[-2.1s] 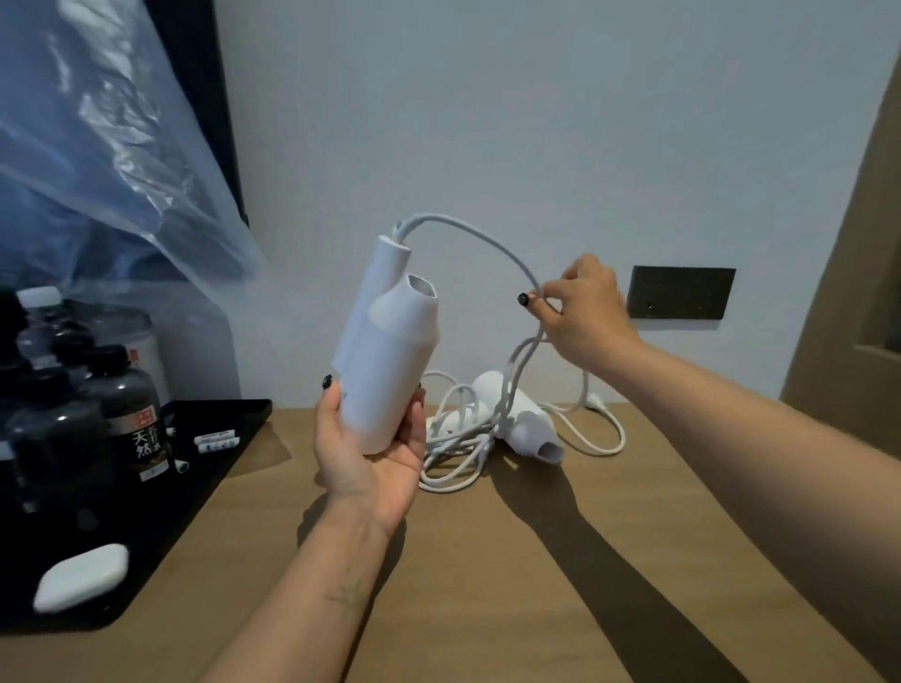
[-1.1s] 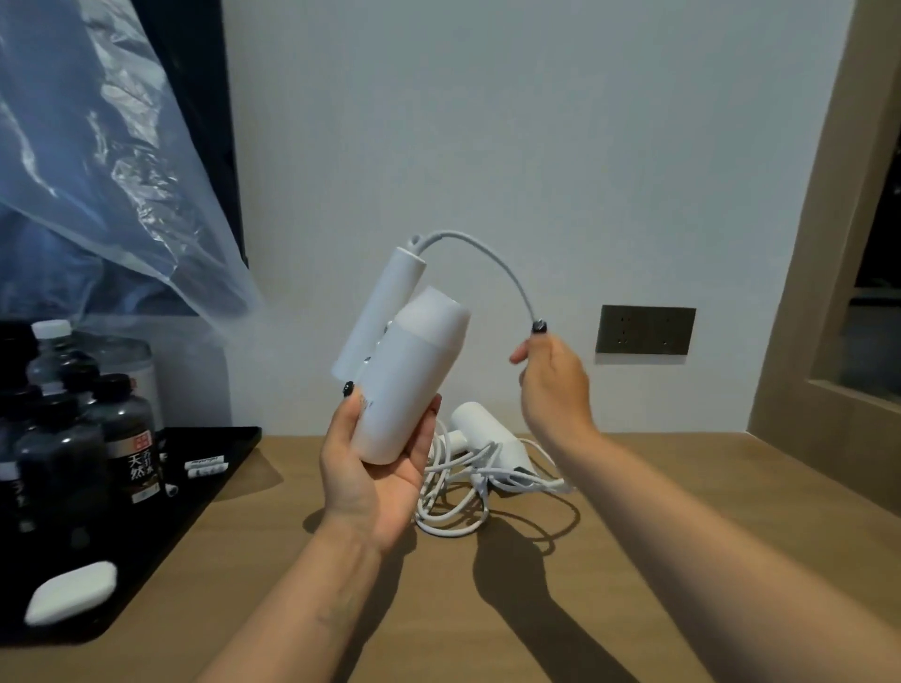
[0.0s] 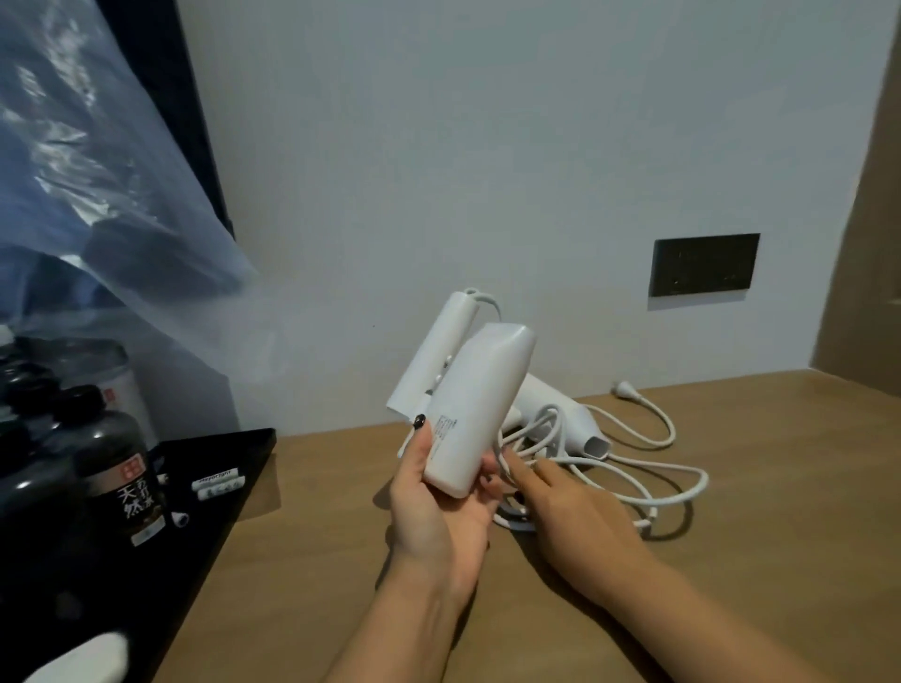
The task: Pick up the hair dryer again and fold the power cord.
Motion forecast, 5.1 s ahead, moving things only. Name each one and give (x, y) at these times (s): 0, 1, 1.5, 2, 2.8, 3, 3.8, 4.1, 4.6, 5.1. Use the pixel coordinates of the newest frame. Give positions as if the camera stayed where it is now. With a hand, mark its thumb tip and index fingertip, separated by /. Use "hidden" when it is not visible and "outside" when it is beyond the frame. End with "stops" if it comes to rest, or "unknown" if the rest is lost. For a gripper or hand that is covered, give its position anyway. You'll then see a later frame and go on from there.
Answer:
white folding hair dryer with power cord: (467, 396) (531, 430) (562, 433) (550, 444) (535, 416) (561, 414) (615, 438) (588, 407) (567, 389) (547, 397)
left hand: (438, 423)/(465, 422) (512, 500)/(470, 421) (532, 505)/(508, 427) (548, 543)/(535, 461) (543, 505)/(498, 394) (542, 506)/(505, 391) (621, 537)/(611, 489) (606, 524)/(573, 463) (574, 497)/(517, 437) (573, 507)/(490, 439)
right hand: (519, 500)/(498, 430) (595, 398)/(534, 491) (564, 453)/(557, 464) (568, 468)/(550, 451) (561, 438)/(560, 505) (548, 459)/(567, 473) (627, 460)/(575, 453) (620, 451)/(574, 437) (597, 421)/(592, 482) (590, 418)/(572, 467)

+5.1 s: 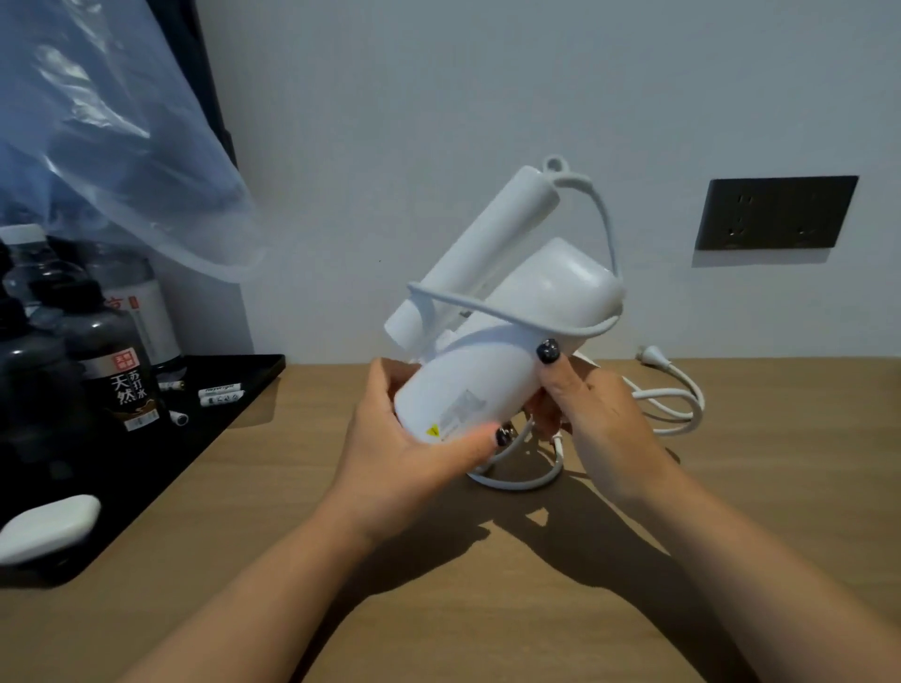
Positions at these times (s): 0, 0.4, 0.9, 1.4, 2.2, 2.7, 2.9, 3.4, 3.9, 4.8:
white folding hair dryer with power cord: (500, 324) (498, 348) (432, 363) (386, 294) (236, 190) (310, 4) (290, 20) outside outside (482, 295)
left hand: (514, 447)/(439, 366) (495, 485)/(469, 373) (443, 483)/(440, 383) (391, 380)/(395, 322) (217, 273)/(306, 243) (315, 94)/(361, 94) (283, 109)/(346, 102) (283, 68)/(293, 80) (372, 72)/(358, 77) (507, 355)/(441, 296)
right hand: (532, 345)/(521, 404) (529, 388)/(491, 358) (558, 433)/(533, 407) (559, 321)/(521, 313) (668, 246)/(650, 249) (491, 322)/(474, 301) (528, 225)/(523, 227) outside/(590, 14) (734, 41)/(769, 76) (554, 331)/(542, 352)

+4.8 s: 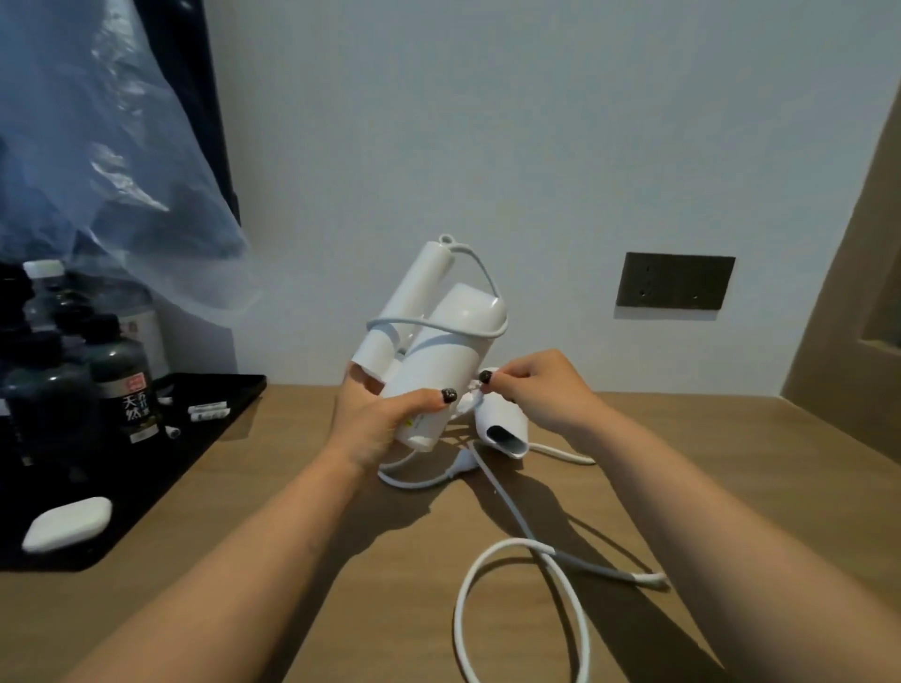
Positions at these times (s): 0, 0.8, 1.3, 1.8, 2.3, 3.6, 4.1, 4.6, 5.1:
white folding hair dryer with power cord: (434, 352) (436, 383) (451, 395) (469, 388) (447, 387) (449, 391) (475, 383) (465, 387) (464, 384)
left hand: (446, 400)/(404, 348) (414, 446)/(401, 361) (412, 429)/(427, 371) (432, 440)/(409, 384) (442, 426)/(410, 381) (421, 427)/(420, 372) (435, 425)/(426, 385) (438, 461)/(436, 410) (447, 461)/(427, 401)
right hand: (489, 377)/(479, 392) (462, 371)/(419, 417) (482, 371)/(429, 413) (518, 379)/(478, 371) (495, 381)/(464, 404) (466, 376)/(439, 442) (480, 383)/(456, 379) (482, 399)/(453, 400) (481, 389)/(448, 399)

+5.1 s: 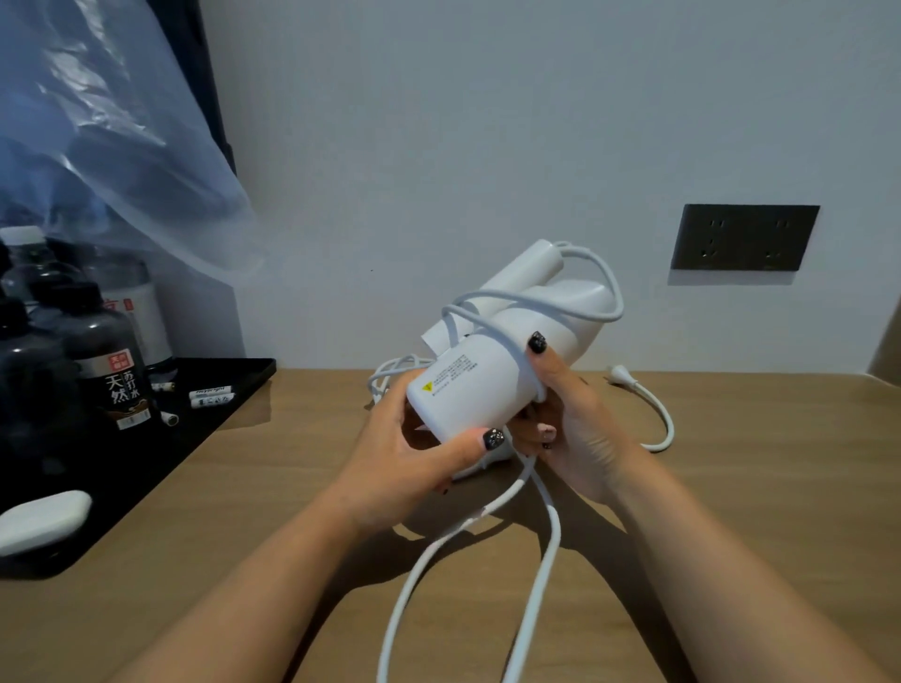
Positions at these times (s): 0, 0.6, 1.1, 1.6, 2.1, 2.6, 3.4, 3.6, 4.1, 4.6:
white folding hair dryer with power cord: (504, 348) (482, 359) (467, 344) (455, 336) (466, 350) (472, 371) (499, 357) (493, 356) (479, 345) (486, 347)
left hand: (485, 445)/(457, 372) (459, 437)/(435, 369) (461, 428)/(425, 357) (446, 422)/(420, 362) (455, 424)/(407, 347) (422, 438)/(434, 358) (421, 377)/(447, 377) (427, 384)/(435, 372) (445, 406)/(408, 324) (462, 423)/(424, 325)
right hand: (529, 348)/(482, 371) (500, 358)/(488, 391) (500, 351)/(491, 391) (484, 370)/(484, 393) (474, 380)/(470, 412) (488, 350)/(475, 411) (523, 348)/(485, 383) (516, 360)/(485, 394) (514, 351)/(508, 407) (532, 353)/(506, 408)

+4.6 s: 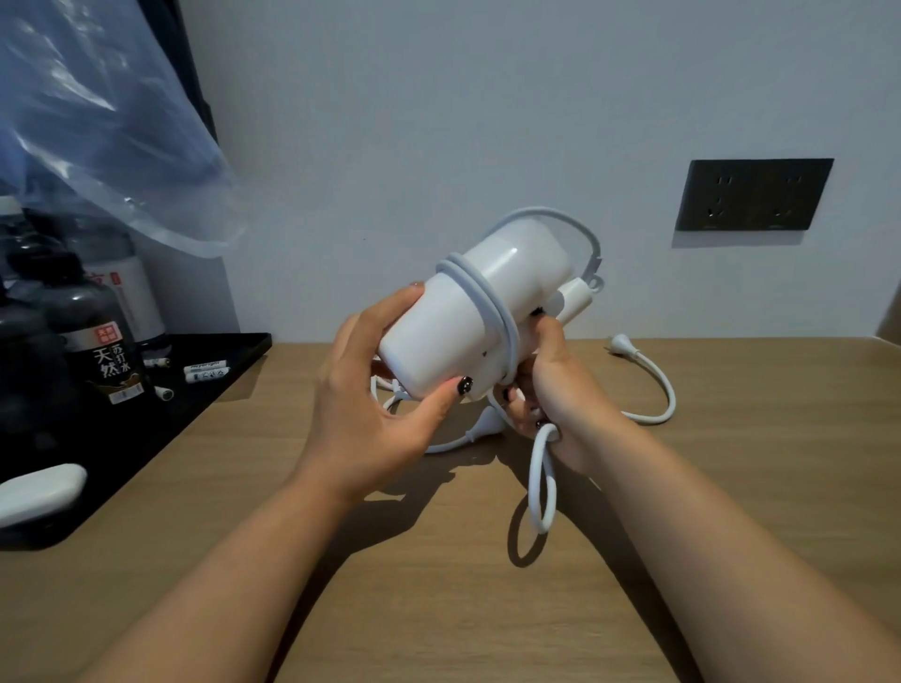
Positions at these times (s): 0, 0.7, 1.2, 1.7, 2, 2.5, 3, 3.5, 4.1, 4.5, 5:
white folding hair dryer with power cord: (481, 310) (487, 321) (499, 338) (480, 357) (478, 321) (474, 313) (463, 322) (443, 333) (459, 335) (467, 345) (464, 330)
left hand: (457, 387)/(415, 285) (436, 400)/(443, 307) (465, 416)/(427, 303) (435, 415)/(463, 391) (457, 416)/(444, 356) (464, 403)/(410, 347) (452, 406)/(390, 332) (427, 408)/(377, 330) (400, 404)/(397, 310) (393, 382)/(416, 309) (398, 361)/(429, 340)
right hand: (530, 317)/(503, 374) (576, 276)/(461, 343) (531, 298)/(476, 344) (491, 369)/(471, 354) (497, 355)/(485, 317) (503, 325)/(474, 358) (471, 363)/(454, 377) (471, 415)/(469, 434) (456, 360)/(446, 389) (513, 293)/(442, 395) (492, 341)/(488, 400)

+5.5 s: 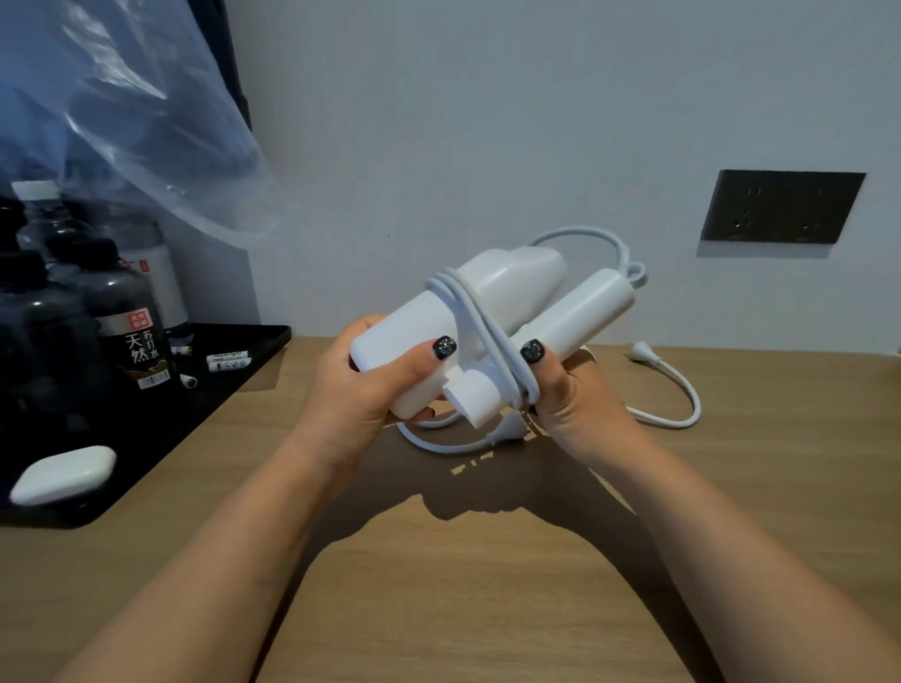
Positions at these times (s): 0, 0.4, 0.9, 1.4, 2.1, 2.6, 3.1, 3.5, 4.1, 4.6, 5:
white folding hair dryer with power cord: (481, 327) (473, 317) (474, 317) (370, 282) (419, 287) (475, 307) (507, 331) (519, 336) (485, 380) (479, 378) (476, 374)
left hand: (440, 359)/(419, 328) (462, 374)/(402, 295) (470, 372)/(407, 286) (375, 308)/(311, 294) (428, 344)/(343, 275) (466, 381)/(433, 297) (484, 392)/(485, 323) (499, 416)/(443, 311) (448, 357)/(497, 366) (439, 356)/(476, 356) (450, 340)/(456, 348)
right hand: (520, 353)/(499, 360) (513, 342)/(512, 390) (544, 306)/(524, 391) (496, 355)/(475, 365) (515, 357)/(493, 366) (540, 297)/(498, 354) (558, 293)/(493, 338) (546, 307)/(500, 326) (487, 376)/(467, 377) (483, 377)/(458, 380) (485, 375)/(459, 382)

